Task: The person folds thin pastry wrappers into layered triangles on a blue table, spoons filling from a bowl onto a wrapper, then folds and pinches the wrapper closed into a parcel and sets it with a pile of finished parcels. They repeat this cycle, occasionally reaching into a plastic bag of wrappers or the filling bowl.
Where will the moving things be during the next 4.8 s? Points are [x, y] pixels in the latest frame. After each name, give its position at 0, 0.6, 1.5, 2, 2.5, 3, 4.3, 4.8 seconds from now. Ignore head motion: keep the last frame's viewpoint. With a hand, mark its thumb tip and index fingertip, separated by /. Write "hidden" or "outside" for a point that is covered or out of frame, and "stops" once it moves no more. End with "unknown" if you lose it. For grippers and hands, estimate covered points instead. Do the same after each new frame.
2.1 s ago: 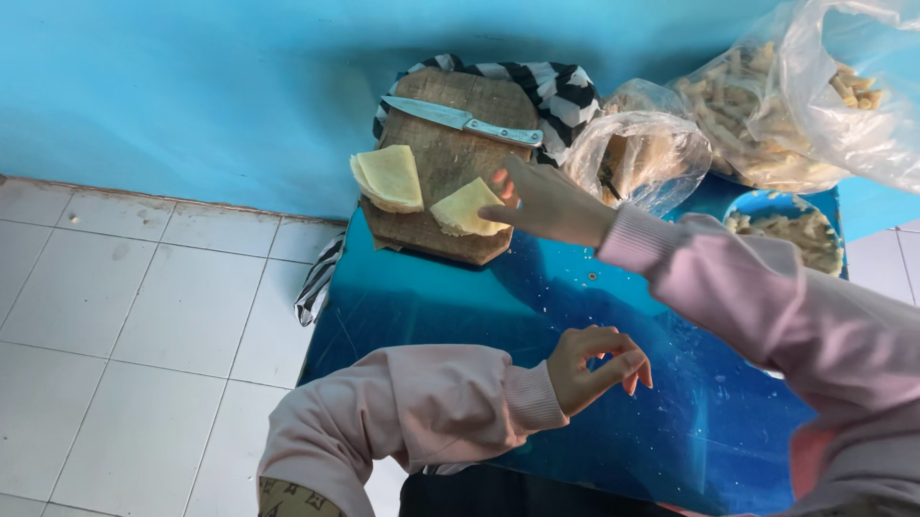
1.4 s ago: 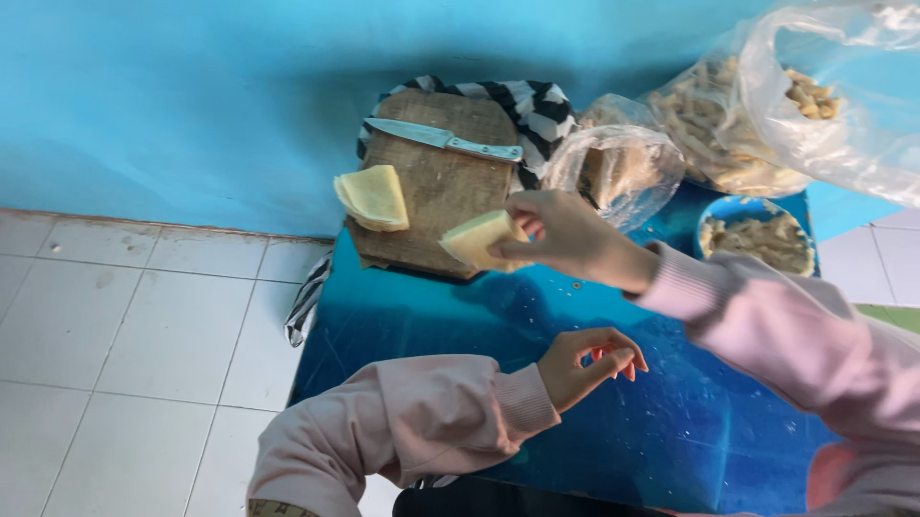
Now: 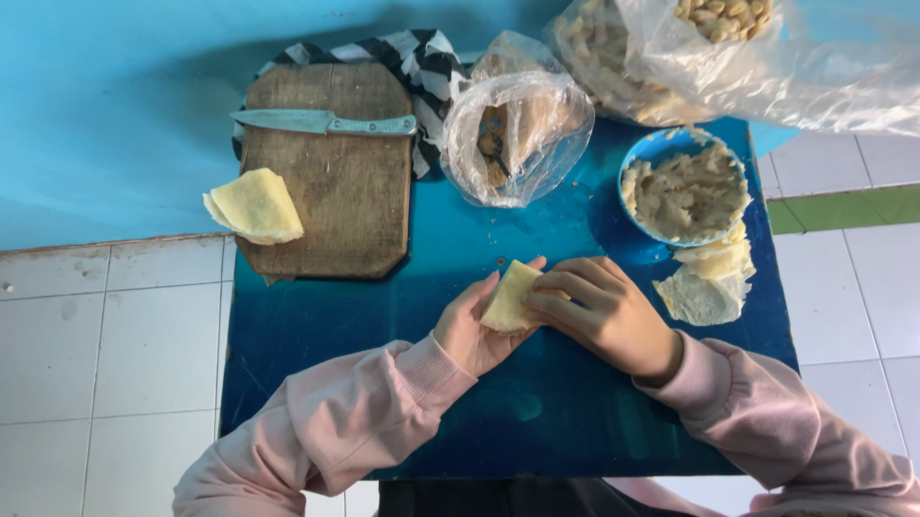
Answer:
stack of yellow pastry wrappers: [512, 299] [518, 301] [516, 301] [516, 299] [523, 301] [540, 318] [558, 377] [549, 327]
thin triangular pastry wrapper: hidden hidden hidden hidden hidden [535, 295] [513, 256] [515, 262]
left hand: [492, 268]/[541, 259] [505, 289]/[539, 268] [508, 288]/[542, 273] [513, 295]/[543, 272] [536, 331]/[544, 273] [537, 344]/[553, 299] [547, 395]/[584, 358] [539, 336]/[567, 298]
right hand: [541, 323]/[529, 296] [543, 311]/[536, 294] [536, 327]/[529, 308] [540, 325]/[531, 309] [544, 315]/[537, 305] [550, 274]/[536, 266] [518, 276]/[517, 265] [537, 314]/[523, 286]

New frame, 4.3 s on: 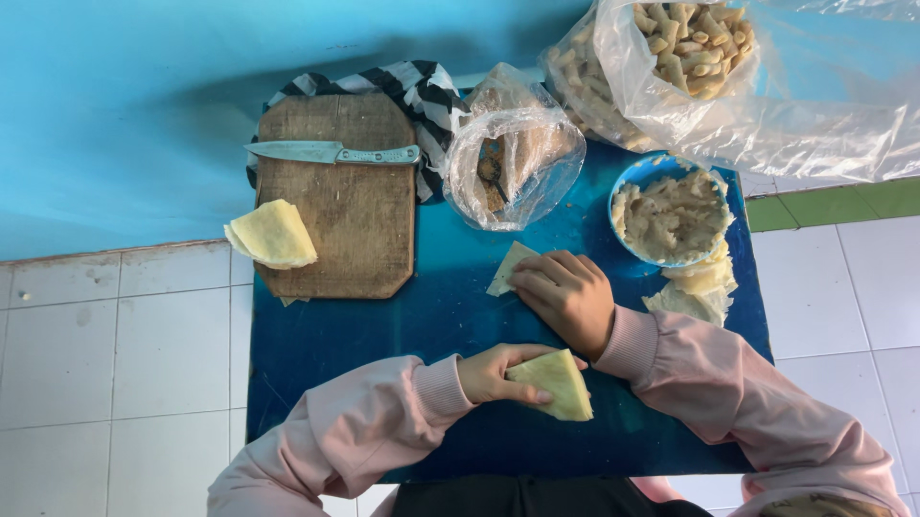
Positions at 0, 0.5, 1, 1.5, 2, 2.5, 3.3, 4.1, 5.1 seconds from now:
stack of yellow pastry wrappers: [556, 383] [547, 339] [543, 284] [529, 289] [526, 284] [530, 280] [584, 391] [580, 414] [523, 324]
left hand: [546, 401]/[581, 364] [538, 348]/[564, 310] [510, 282]/[558, 245] [506, 297]/[550, 251] [512, 281]/[548, 253] [529, 289]/[551, 255] [569, 402]/[600, 367] [560, 423]/[603, 395] [511, 311]/[548, 290]
right hand: [518, 289]/[516, 279] [537, 323]/[523, 297] [601, 279]/[610, 258] [550, 315]/[555, 294] [545, 324]/[540, 296] [546, 294]/[545, 275] [543, 280]/[540, 268] [531, 320]/[519, 301] [541, 369]/[538, 345]

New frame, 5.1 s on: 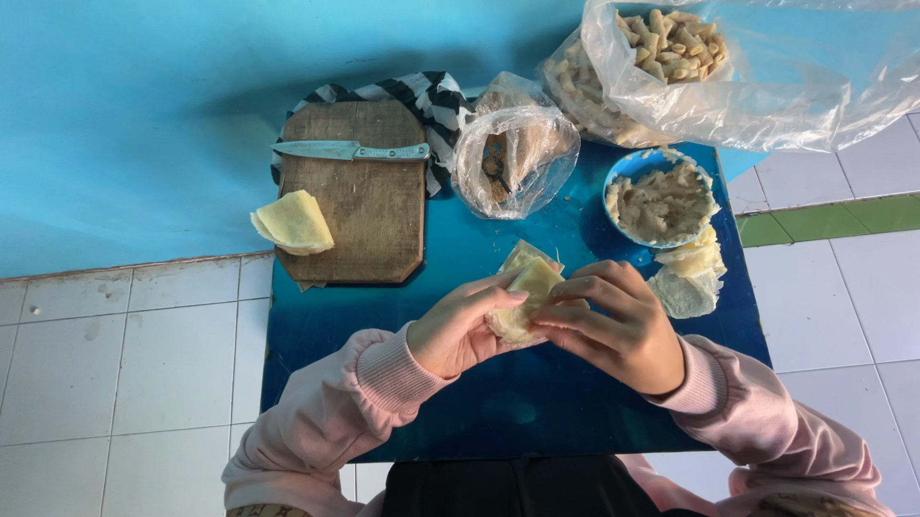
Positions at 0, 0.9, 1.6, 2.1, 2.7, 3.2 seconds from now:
stack of yellow pastry wrappers: [525, 300] [551, 331] [580, 406] [580, 405] [531, 300] [522, 294]
thin triangular pastry wrapper: hidden [558, 262] [523, 266] [527, 260] [527, 260] hidden
left hand: [514, 288]/[547, 273] [544, 318]/[558, 312] [576, 395]/[586, 391] [575, 394]/[583, 389] [496, 269]/[539, 280] [504, 270]/[540, 278]
right hand: [542, 340]/[539, 314] [557, 252]/[553, 247] [540, 308]/[517, 285] [517, 313]/[515, 295] [573, 263]/[571, 254] [540, 330]/[535, 306]

